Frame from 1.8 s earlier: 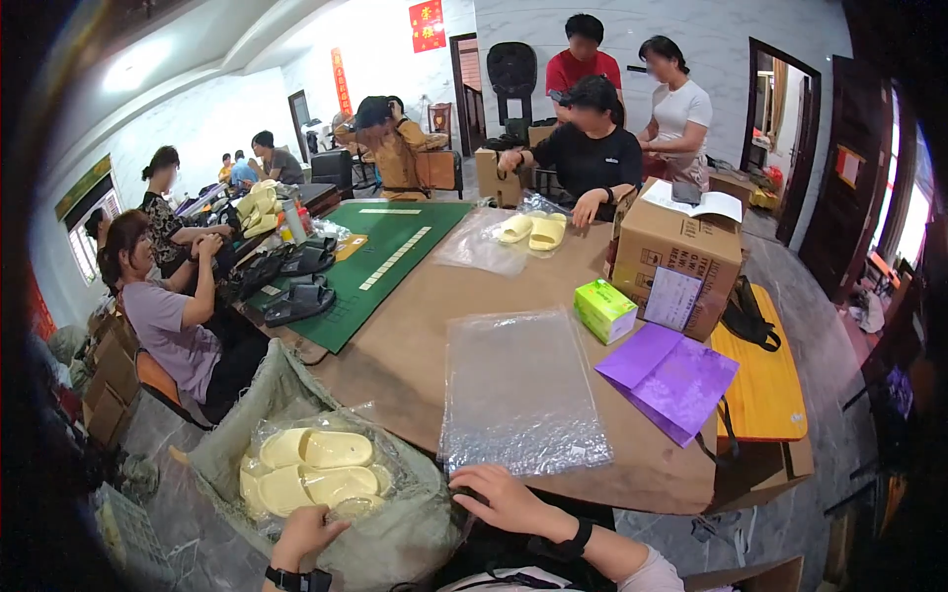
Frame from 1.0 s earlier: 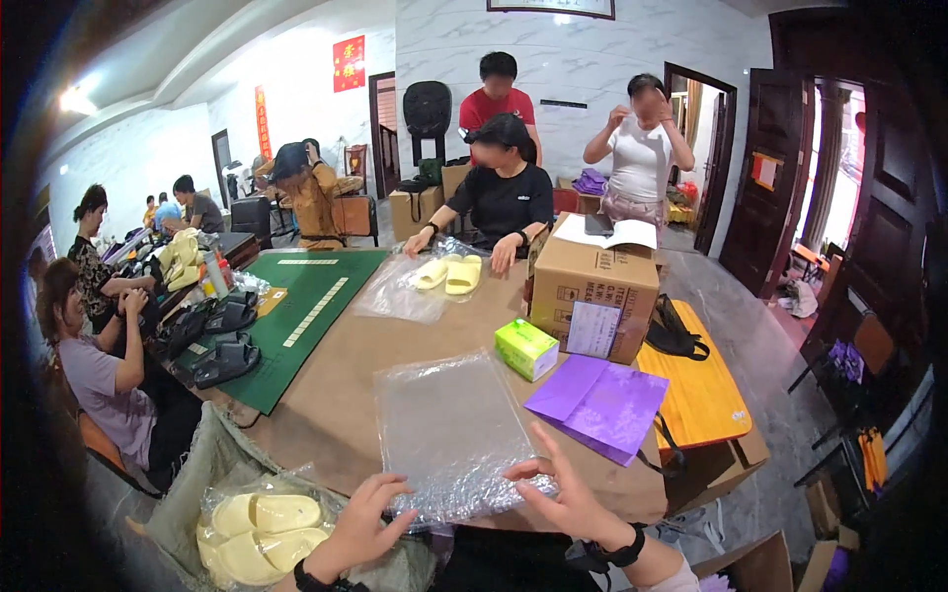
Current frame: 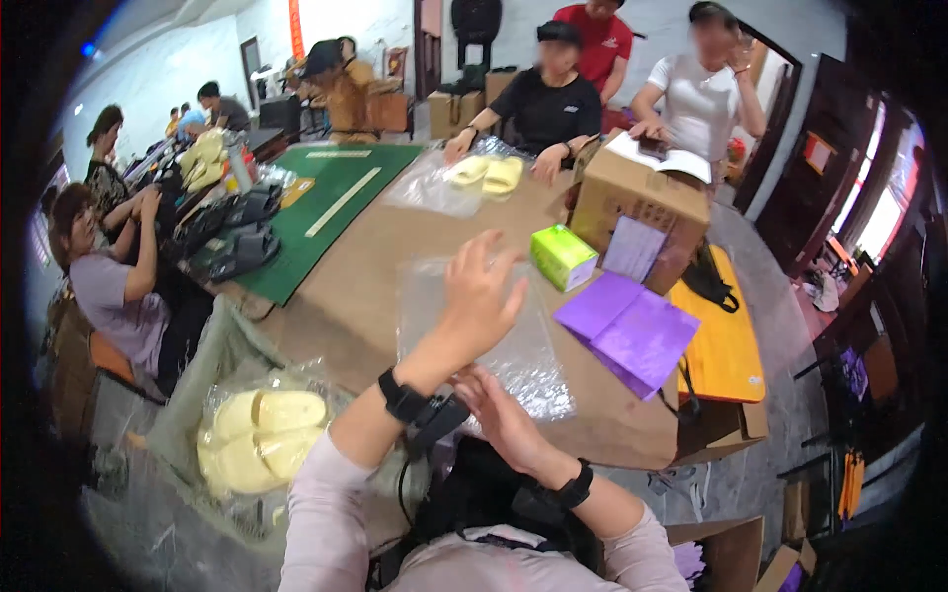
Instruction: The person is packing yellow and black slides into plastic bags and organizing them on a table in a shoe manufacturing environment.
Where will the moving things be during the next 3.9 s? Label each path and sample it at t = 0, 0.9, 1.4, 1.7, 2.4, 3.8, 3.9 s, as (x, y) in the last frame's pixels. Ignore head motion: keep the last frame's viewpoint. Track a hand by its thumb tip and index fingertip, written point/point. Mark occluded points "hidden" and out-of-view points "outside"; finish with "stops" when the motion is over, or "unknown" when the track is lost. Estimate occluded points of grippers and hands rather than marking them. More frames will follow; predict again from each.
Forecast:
left hand: (519, 284)/(518, 260) (494, 282)/(490, 259) (439, 256)/(437, 241) (415, 262)/(415, 246) (512, 278)/(512, 244) (614, 472)/(615, 445) (611, 470)/(614, 443)
right hand: (492, 375)/(453, 365) (425, 411)/(412, 397) (410, 442)/(408, 404) (416, 447)/(417, 397) (493, 391)/(465, 380) (552, 360)/(574, 326) (551, 360)/(573, 326)

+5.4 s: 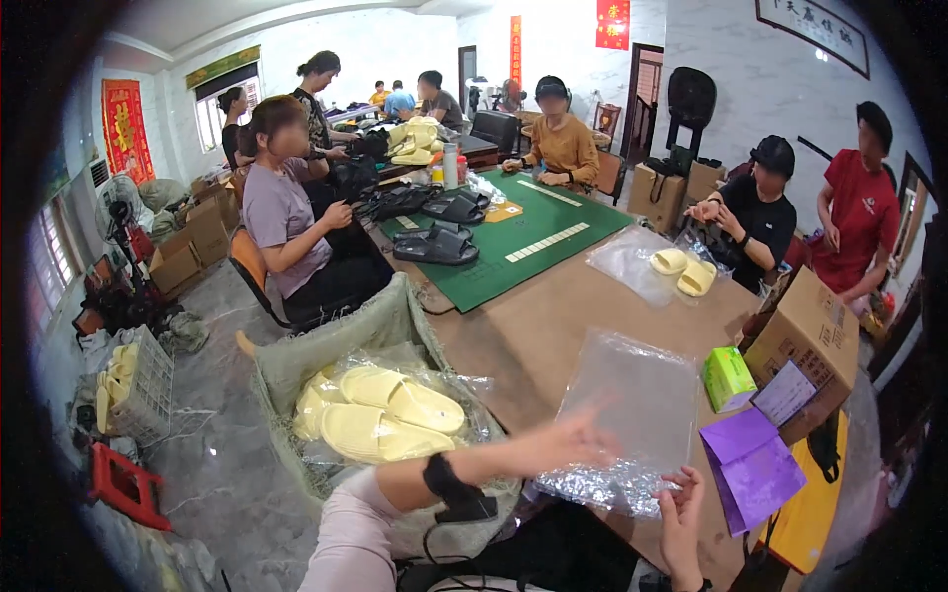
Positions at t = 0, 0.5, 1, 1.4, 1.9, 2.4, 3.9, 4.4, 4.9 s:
left hand: (607, 455)/(618, 398) (517, 426)/(527, 427) (480, 362)/(485, 365) (460, 344)/(466, 345) (453, 354)/(461, 356) (443, 327)/(444, 321) (508, 322)/(505, 278) (440, 257)/(408, 215) (619, 347)/(637, 340)
right hand: (666, 492)/(681, 467) (638, 503)/(665, 470) (603, 518)/(620, 485) (596, 518)/(617, 487) (589, 516)/(608, 488) (593, 516)/(608, 493) (583, 493)/(586, 467) (595, 508)/(601, 477) (564, 483)/(573, 441)

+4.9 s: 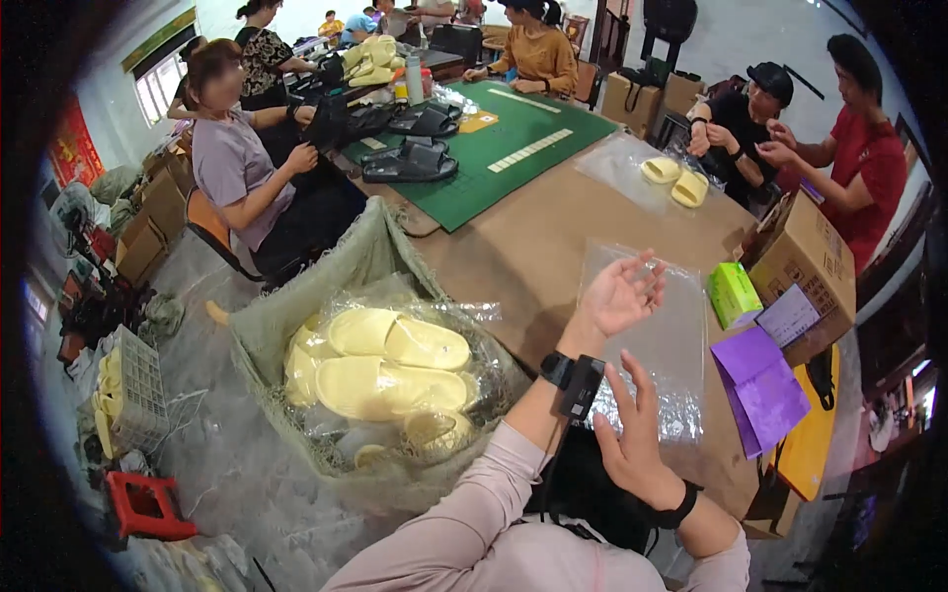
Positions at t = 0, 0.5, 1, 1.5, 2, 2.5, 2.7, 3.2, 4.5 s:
left hand: (632, 260)/(651, 253) (608, 241)/(622, 232) (557, 230)/(572, 231) (653, 313)/(669, 283) (674, 326)/(680, 307) (662, 333)/(668, 311) (619, 296)/(627, 257) (475, 183)/(449, 156) (553, 324)/(559, 313)
right hand: (598, 417)/(605, 370) (560, 420)/(554, 385) (586, 430)/(596, 382) (599, 396)/(622, 337) (554, 447)/(561, 389) (562, 426)/(569, 377) (569, 455)/(574, 407) (607, 451)/(617, 405) (598, 466)/(602, 426)

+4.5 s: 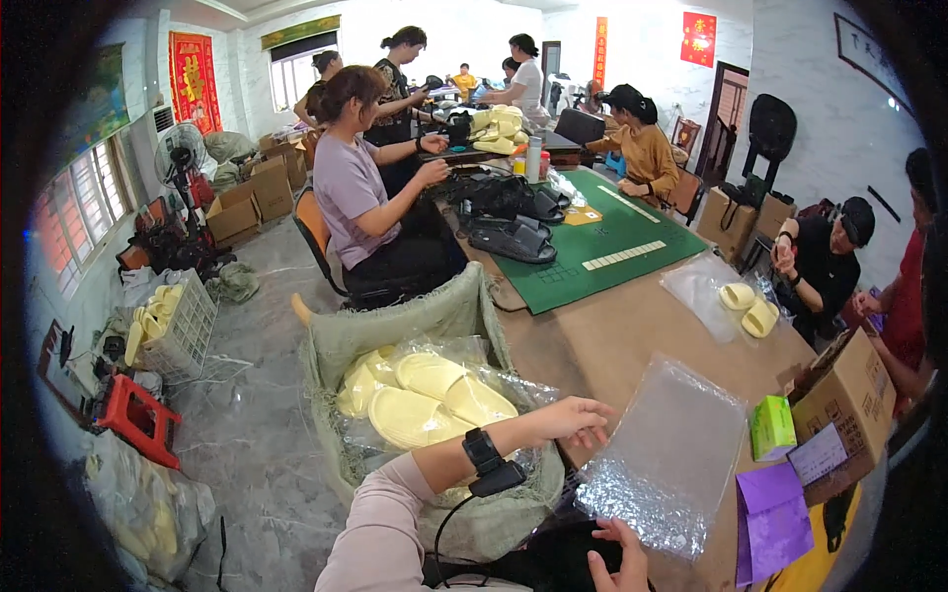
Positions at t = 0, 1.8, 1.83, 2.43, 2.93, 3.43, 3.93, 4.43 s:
left hand: (604, 421)/(612, 414) (580, 436)/(592, 438) (580, 436)/(592, 438) (568, 406)/(580, 408) (595, 434)/(592, 435) (592, 425)/(590, 426) (594, 418)/(593, 423) (592, 391)/(593, 403)
right hand: (597, 555)/(614, 519) (606, 558)/(620, 526) (606, 558)/(619, 526) (608, 559)/(623, 526) (612, 563)/(623, 534) (623, 574)/(636, 546) (619, 573)/(634, 545) unknown

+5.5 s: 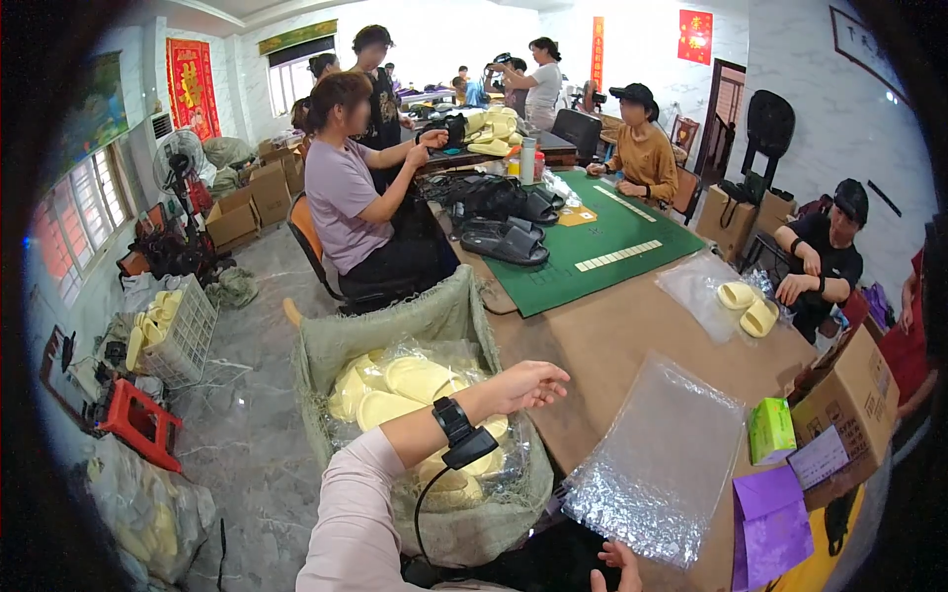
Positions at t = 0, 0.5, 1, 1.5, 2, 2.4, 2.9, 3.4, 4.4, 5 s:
left hand: (559, 371)/(566, 380) (561, 381)/(568, 387) (561, 390)/(568, 396) (562, 395)/(568, 402) (563, 396)/(570, 404) (564, 400)/(571, 407) (565, 363)/(571, 369) (550, 369)/(555, 376) (554, 373)/(560, 380) (612, 364)/(625, 371)

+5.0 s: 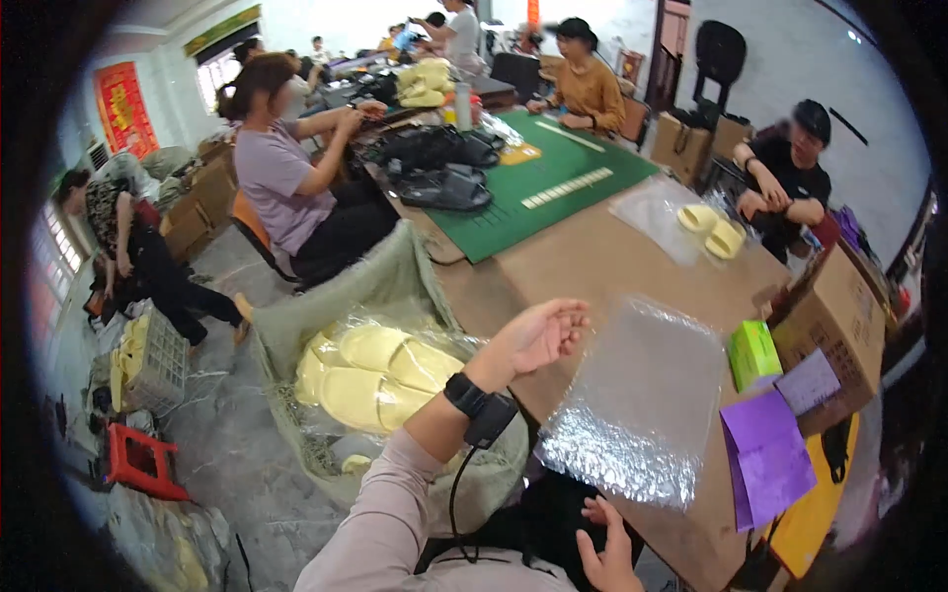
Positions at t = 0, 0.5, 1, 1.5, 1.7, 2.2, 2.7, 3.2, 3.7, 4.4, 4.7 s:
left hand: (569, 302)/(585, 308) (654, 337)/(660, 343) (665, 362)/(669, 369) (658, 373)/(661, 376) (653, 358)/(654, 362) (650, 358)/(652, 361) (648, 343)/(652, 347) (655, 538)/(659, 547) (612, 585)/(649, 584) (627, 566)/(633, 566) (611, 419)/(625, 416)
right hand: (586, 530)/(597, 501) (591, 516)/(615, 473) (584, 495)/(602, 456) (595, 488)/(609, 452) (602, 494)/(618, 455) (590, 496)/(617, 454) (590, 500)/(620, 450) (754, 489)/(745, 468) (693, 479)/(702, 461) (634, 525)/(641, 501) (634, 515)/(635, 498)

